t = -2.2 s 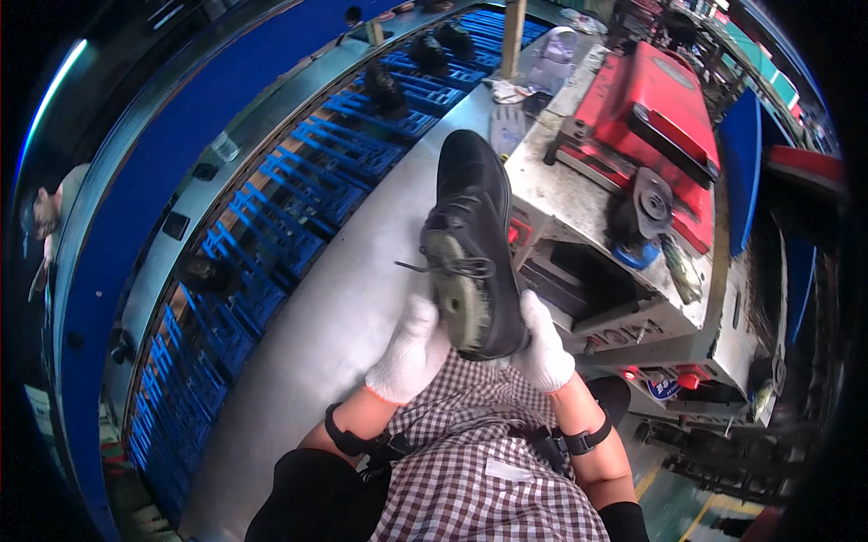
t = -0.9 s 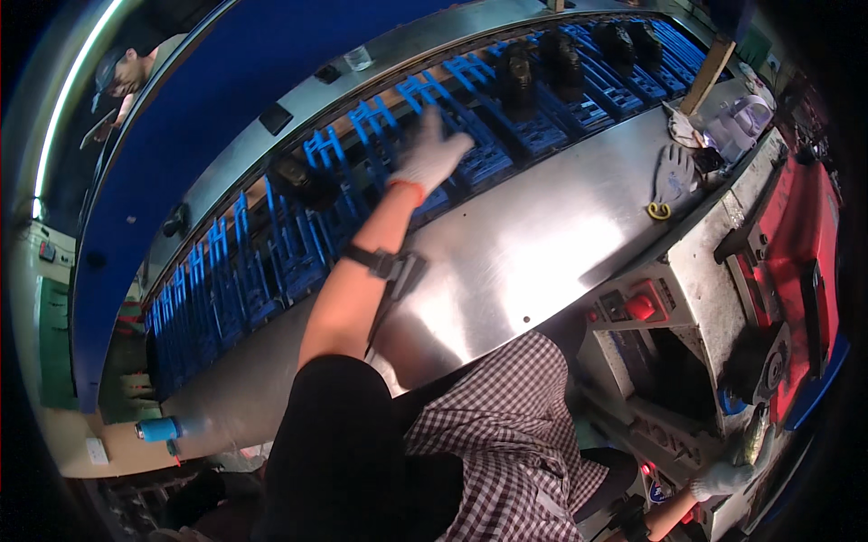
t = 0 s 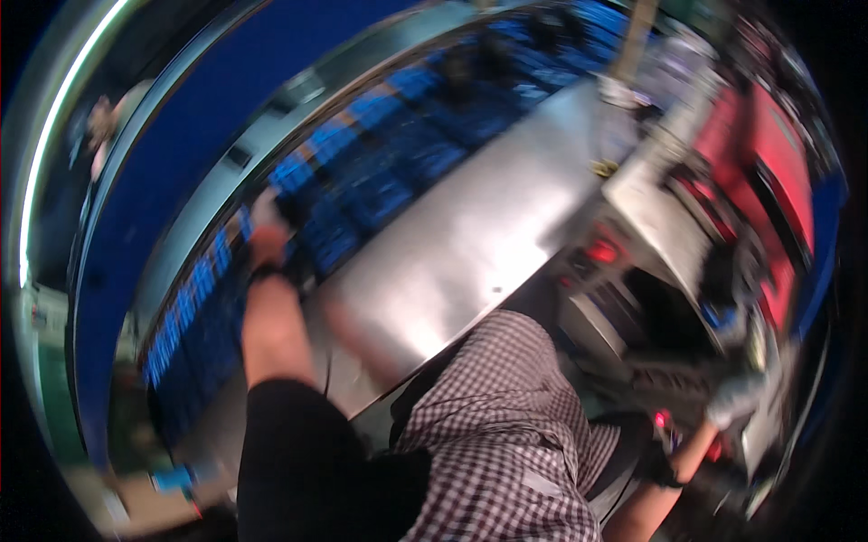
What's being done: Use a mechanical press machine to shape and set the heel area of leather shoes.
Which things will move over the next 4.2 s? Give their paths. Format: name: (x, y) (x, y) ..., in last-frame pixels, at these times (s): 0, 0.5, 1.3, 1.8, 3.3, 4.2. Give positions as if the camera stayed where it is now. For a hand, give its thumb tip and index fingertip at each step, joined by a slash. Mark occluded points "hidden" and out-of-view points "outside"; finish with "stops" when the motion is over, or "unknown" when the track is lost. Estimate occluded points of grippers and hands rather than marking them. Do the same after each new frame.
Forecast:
black leather shoe on a last: (282, 210) (491, 175) hidden (818, 373) hidden hidden
cam locking lever with taped handle: (750, 305) (756, 323) (755, 324) (755, 324) (755, 324) (747, 301)
left hand: (279, 185)/(285, 190) (387, 223)/(451, 166) unknown
right hand: (763, 361)/(771, 341) (746, 373)/(777, 352) unknown

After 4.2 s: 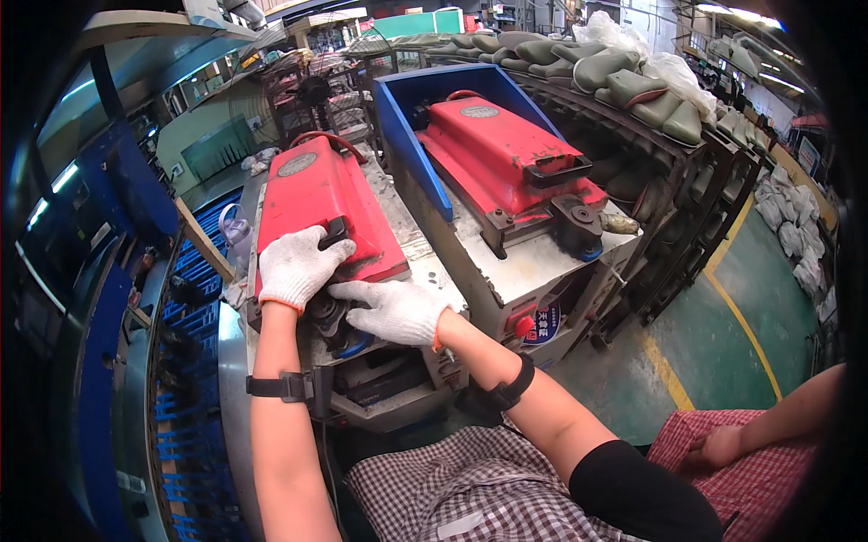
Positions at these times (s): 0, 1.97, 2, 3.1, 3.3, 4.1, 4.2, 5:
red press lid with black handle: (319, 203) (319, 203) (319, 203) (319, 203) (319, 203) (319, 203) (319, 203) (301, 192)
cam locking lever with taped handle: (339, 312) (357, 291) (358, 291) (364, 288) (362, 289) (362, 287) (362, 288) (343, 344)
left hand: (351, 248)/(326, 247) (358, 237)/(336, 234) (359, 237)/(337, 233) (364, 235)/(338, 229) (365, 237)/(337, 227) (364, 237)/(337, 228) (364, 236)/(337, 227) (365, 228)/(354, 219)
right hand: (354, 315)/(342, 291) (379, 288)/(363, 267) (380, 288)/(364, 267) (382, 285)/(368, 266) (380, 285)/(366, 264) (381, 287)/(368, 266) (380, 286)/(366, 265) (338, 350)/(341, 308)

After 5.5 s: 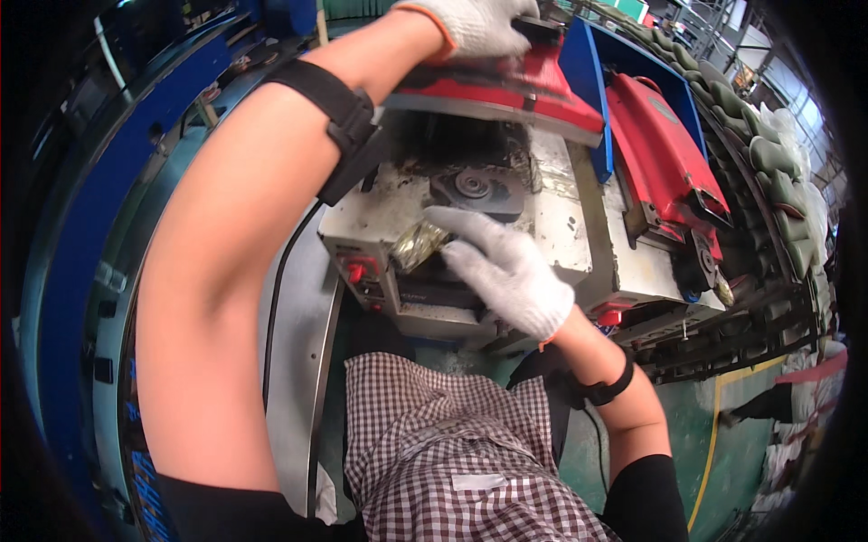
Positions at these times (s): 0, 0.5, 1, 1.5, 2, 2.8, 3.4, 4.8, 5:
black leather shoe on a last: hidden (467, 100) (476, 124) (303, 280) (329, 316) (292, 323) (201, 241) hidden hidden
black leather shoe on a last: (151, 434) (151, 434) (151, 434) (151, 434) (151, 434) (151, 434) (151, 434) (284, 199) (416, 112)
red press lid with black handle: (488, 75) (540, 1) (503, 4) stops
left hand: (518, 41)/(529, 20) outside (312, 75)/(331, 62) (215, 278)/(254, 249) (264, 338)/(260, 301) (269, 355)/(283, 331) (200, 228)/(176, 236) (214, 237)/(270, 200) (358, 100)/(382, 96)
right hand: (450, 246)/(436, 207) (436, 117)/(464, 88) (536, 108)/(496, 92) (370, 310)/(343, 274) (377, 332)/(325, 364) (319, 343)/(323, 324) (480, 323)/(469, 300) (333, 228)/(352, 163) (463, 72)/(424, 74)

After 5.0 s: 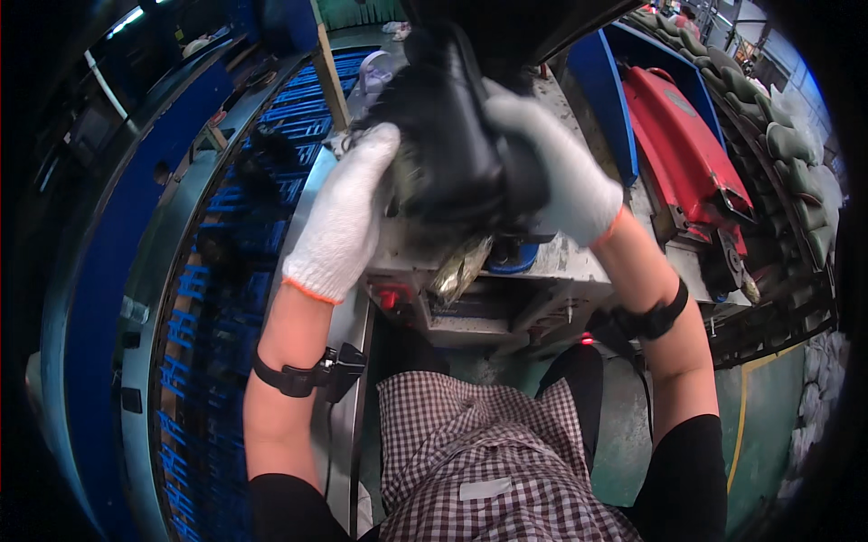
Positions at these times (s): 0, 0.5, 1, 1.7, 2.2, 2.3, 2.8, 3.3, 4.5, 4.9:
black leather shoe on a last: (448, 135) (494, 113) (495, 109) hidden hidden hidden hidden hidden hidden hidden
red press lid with black handle: (522, 27) (522, 27) (502, 16) (506, 104) (506, 108) (503, 107) (519, 99) stops
cam locking lever with taped handle: (472, 255) (472, 255) (472, 255) (488, 242) (544, 234) stops
left hand: (385, 126)/(407, 117) outside outside (554, 160)/(519, 159) (554, 162)/(520, 152) (552, 161)/(516, 151) (557, 160)/(523, 147) (541, 158)/(510, 149) (561, 136)/(546, 103) (693, 241)/(715, 210)
right hand: (495, 92)/(451, 93) (459, 117)/(489, 100) (568, 185)/(563, 155) (473, 299)/(426, 288) (620, 269)/(560, 254) (640, 271)/(588, 248) (747, 271)/(752, 263) (747, 258)/(744, 266) (743, 266)/(745, 265) (717, 298)/(726, 283)

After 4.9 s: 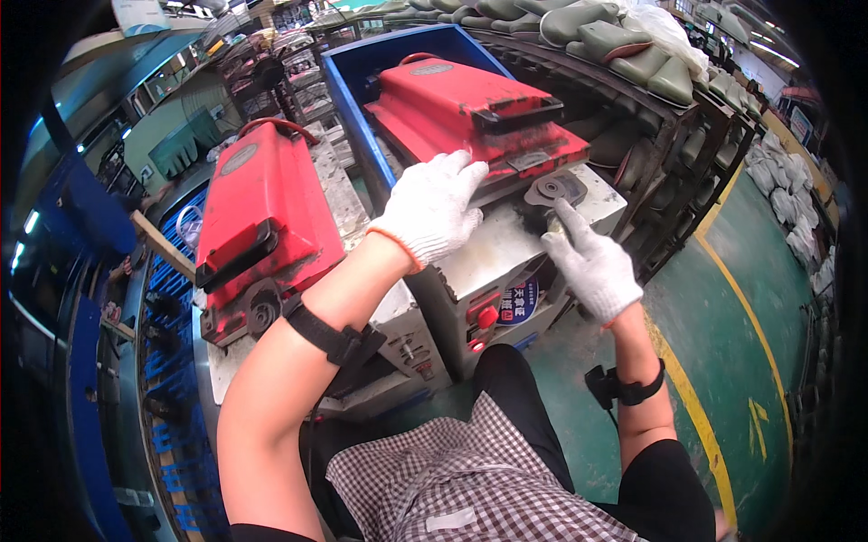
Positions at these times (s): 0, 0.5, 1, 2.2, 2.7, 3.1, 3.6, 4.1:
black leather shoe on a last: hidden (458, 127) (476, 136) (276, 448) (276, 465) (273, 464) (305, 457) (321, 440)
red press lid with black handle: (461, 108) (502, 29) (492, 12) (406, 56) stops
left hand: (473, 210)/(480, 162) (453, 19)/outside (430, 12)/outside (202, 475)/(214, 452) (209, 495)/(218, 473) (232, 503)/(237, 476) (246, 488)/(265, 464) (276, 490)/(264, 462)
right hand: (549, 239)/(562, 212) (465, 150)/(473, 114) (502, 110)/(496, 123) (258, 441)/(251, 436) (282, 483)/(262, 455) (320, 492)/(280, 456) (317, 467)/(303, 465) (326, 435)/(300, 472)

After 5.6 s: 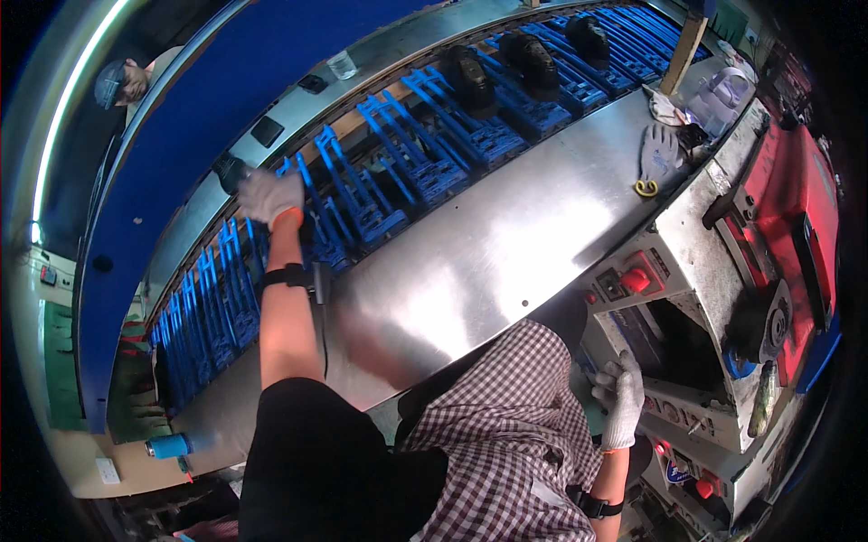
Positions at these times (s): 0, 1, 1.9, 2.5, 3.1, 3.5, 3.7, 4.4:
black leather shoe on a last: (240, 179) (720, 278) hidden hidden hidden hidden hidden hidden
cam locking lever with taped handle: (770, 355) (770, 355) (770, 355) (770, 355) (770, 355) (770, 355) (770, 355) (770, 337)
left hand: (288, 166)/(251, 172) (690, 396)/(723, 297) unknown
right hand: (628, 372)/(622, 356) (702, 483)/(764, 393) (803, 419)/(817, 404) unknown

